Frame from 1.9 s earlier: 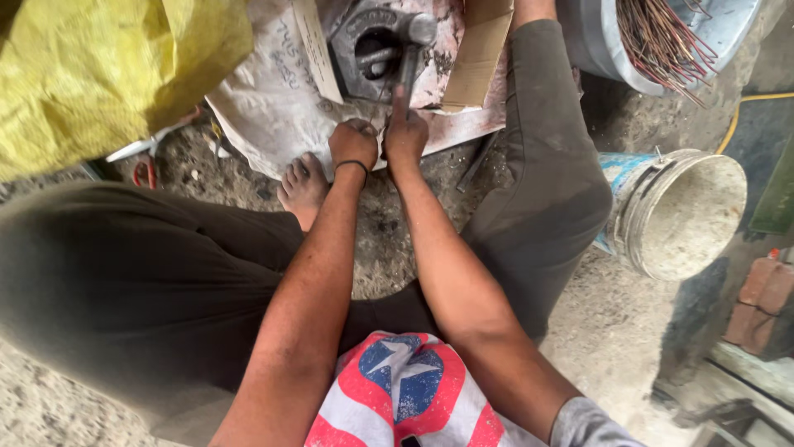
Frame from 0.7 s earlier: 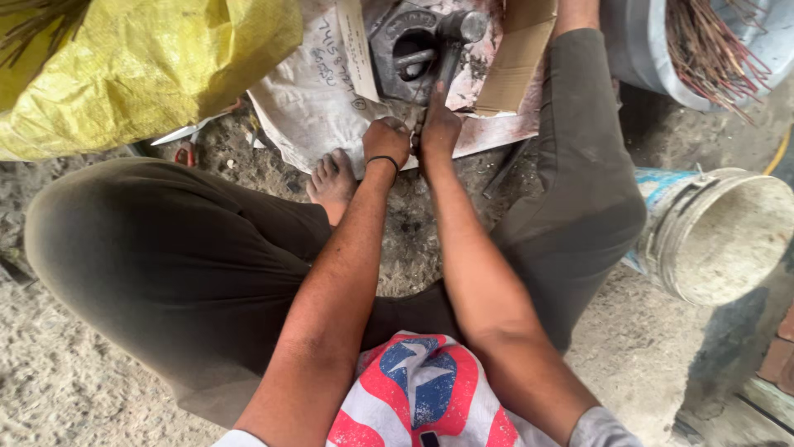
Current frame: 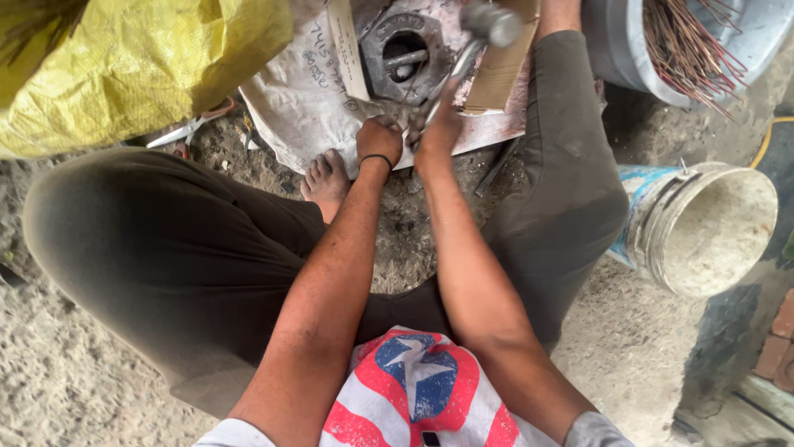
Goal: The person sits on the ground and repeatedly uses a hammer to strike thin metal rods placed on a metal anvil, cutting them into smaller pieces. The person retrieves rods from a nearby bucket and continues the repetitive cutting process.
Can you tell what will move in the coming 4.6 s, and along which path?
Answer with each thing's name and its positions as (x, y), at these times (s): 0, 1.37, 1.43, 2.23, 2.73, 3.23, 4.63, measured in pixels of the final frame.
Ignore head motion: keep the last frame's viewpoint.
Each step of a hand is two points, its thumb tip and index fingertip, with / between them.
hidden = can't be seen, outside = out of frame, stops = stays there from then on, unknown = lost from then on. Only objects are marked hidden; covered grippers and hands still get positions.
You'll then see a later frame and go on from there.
steel hammer: (469, 53) (611, 100) (617, 100) (592, 90) (667, 134) (705, 161) (577, 86)
thin metal rod: hidden hidden hidden hidden hidden (575, 61) (412, 90)
left hand: (395, 124)/(396, 121) (406, 101)/(410, 77) (397, 72)/(396, 43) outside (651, 33)/(636, 29) (554, 76)/(541, 79) (399, 124)/(401, 123)
right hand: (453, 73)/(427, 106) (604, 115)/(574, 117) (625, 108)/(581, 115) (590, 121)/(572, 126) (647, 123)/(617, 146) (700, 140)/(653, 159) (507, 107)/(481, 111)

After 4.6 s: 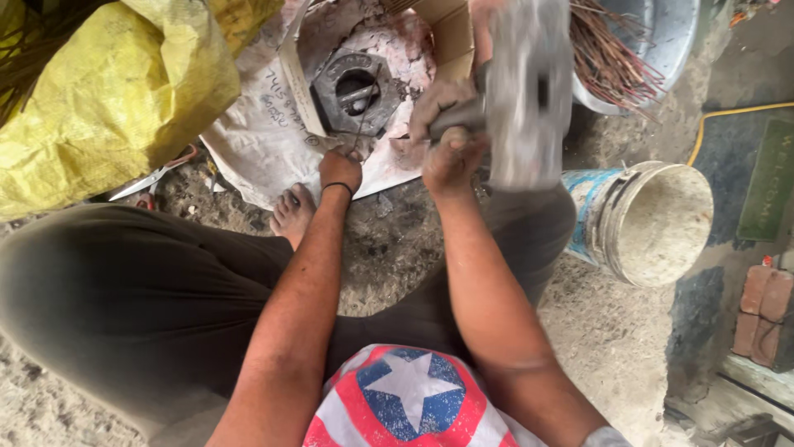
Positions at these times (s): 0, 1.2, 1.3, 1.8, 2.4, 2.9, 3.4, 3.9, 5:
steel hammer: (496, 106) (444, 60) (462, 71) (440, 60) (419, 71) (396, 86) (425, 84) (485, 60) (528, 105)
left hand: (356, 149)/(358, 148) (359, 153)/(360, 160) (358, 153)/(361, 161) (360, 154)/(361, 161) (364, 153)/(358, 158) (357, 152)/(355, 157) (358, 152)/(360, 159) (355, 153)/(360, 157) (370, 99)/(374, 83)
right hand: (439, 128)/(421, 132) (419, 93)/(401, 113) (420, 96)/(405, 107) (419, 89)/(403, 111) (401, 96)/(384, 117) (389, 104)/(377, 140) (410, 100)/(388, 119) (464, 87)/(436, 119) (545, 95)/(500, 108)

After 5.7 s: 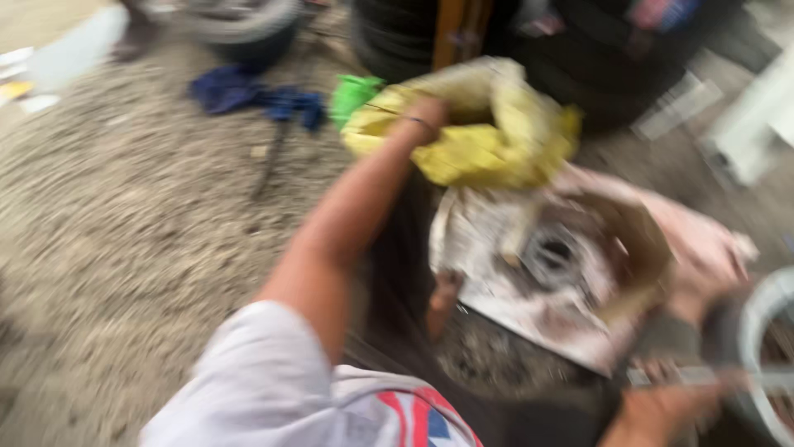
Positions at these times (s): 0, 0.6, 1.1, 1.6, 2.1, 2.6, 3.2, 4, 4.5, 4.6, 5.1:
steel hammer: (720, 379) (589, 335) (519, 312) stops
left hand: (437, 120)/(445, 109) (465, 119)/(474, 114) (472, 122)/(480, 120) (475, 122)/(482, 119) (471, 123)/(480, 125) stops
right hand: (749, 374)/(692, 356) (727, 246)/(702, 252) (513, 320)/(521, 317) (513, 332)/(522, 326) stops

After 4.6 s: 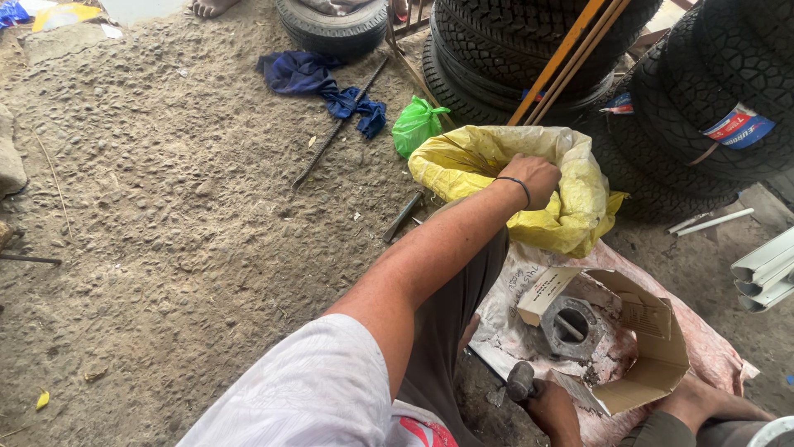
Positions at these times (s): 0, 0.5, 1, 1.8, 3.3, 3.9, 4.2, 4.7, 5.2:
steel hammer: (521, 382) (521, 383) (522, 383) (552, 377) outside outside (656, 440) (630, 381) (640, 381)
left hand: (538, 189)/(545, 190) (536, 189)/(543, 192) (534, 189)/(541, 193) (530, 172)/(528, 173) outside (520, 350)/(521, 351) (505, 344)/(503, 345) (507, 354)/(505, 354) (510, 356)/(507, 359)
right hand: (514, 397)/(527, 392) (514, 397)/(527, 394) (514, 397)/(528, 393) (539, 391)/(549, 383) outside outside (649, 423)/(642, 421) (603, 382)/(577, 390) (615, 368)/(587, 367)

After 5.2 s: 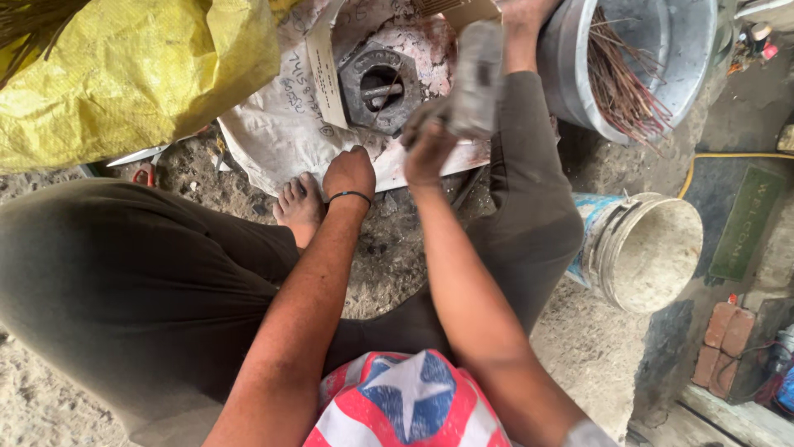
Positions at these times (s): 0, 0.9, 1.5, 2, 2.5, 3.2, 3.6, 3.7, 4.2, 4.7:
steel hammer: (462, 99) (433, 86) (421, 86) (407, 83) (563, 70) (541, 109) (536, 106) (539, 107) (584, 114) (563, 143)
thin metal rod: (386, 102) (381, 107) (379, 110) (376, 114) (376, 101) (372, 99) (381, 118) hidden hidden hidden
left hand: (356, 161)/(357, 162) (354, 156)/(356, 158) (356, 156)/(357, 159) (355, 157)/(356, 158) (352, 158)/(353, 152) (347, 159)/(347, 153) (357, 166)/(360, 166) (362, 160)/(365, 162) outside (505, 38)/(496, 35)
right hand: (434, 116)/(414, 127) (422, 101)/(402, 128) (415, 105)/(399, 140) (397, 99)/(389, 139) (547, 106)/(506, 137) (539, 138)/(498, 158) (532, 136)/(495, 155) (533, 135)/(501, 151) (573, 147)/(524, 164) (532, 164)/(520, 159)

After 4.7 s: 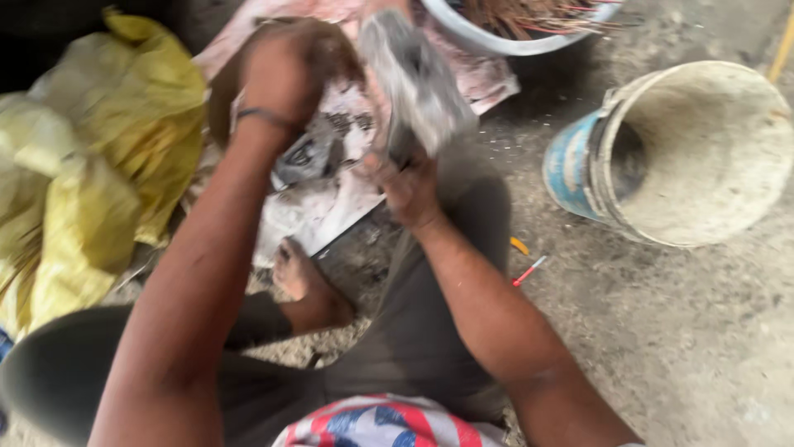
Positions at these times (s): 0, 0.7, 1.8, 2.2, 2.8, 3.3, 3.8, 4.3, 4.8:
steel hammer: (407, 112) (572, 92) (563, 93) (547, 88) (532, 81) (518, 75) (406, 98) (303, 119) (311, 132)
thin metal rod: hidden hidden (458, 42) (459, 47) (474, 8) (358, 119) (317, 159) (320, 148) (326, 161)
right hand: (375, 153)/(380, 150) (524, 111)/(478, 135) (505, 102)/(475, 137) (491, 100)/(464, 135) (484, 97)/(460, 131) (467, 92)/(453, 128) (376, 138)/(385, 167) (301, 172)/(316, 181) (310, 153)/(326, 185)

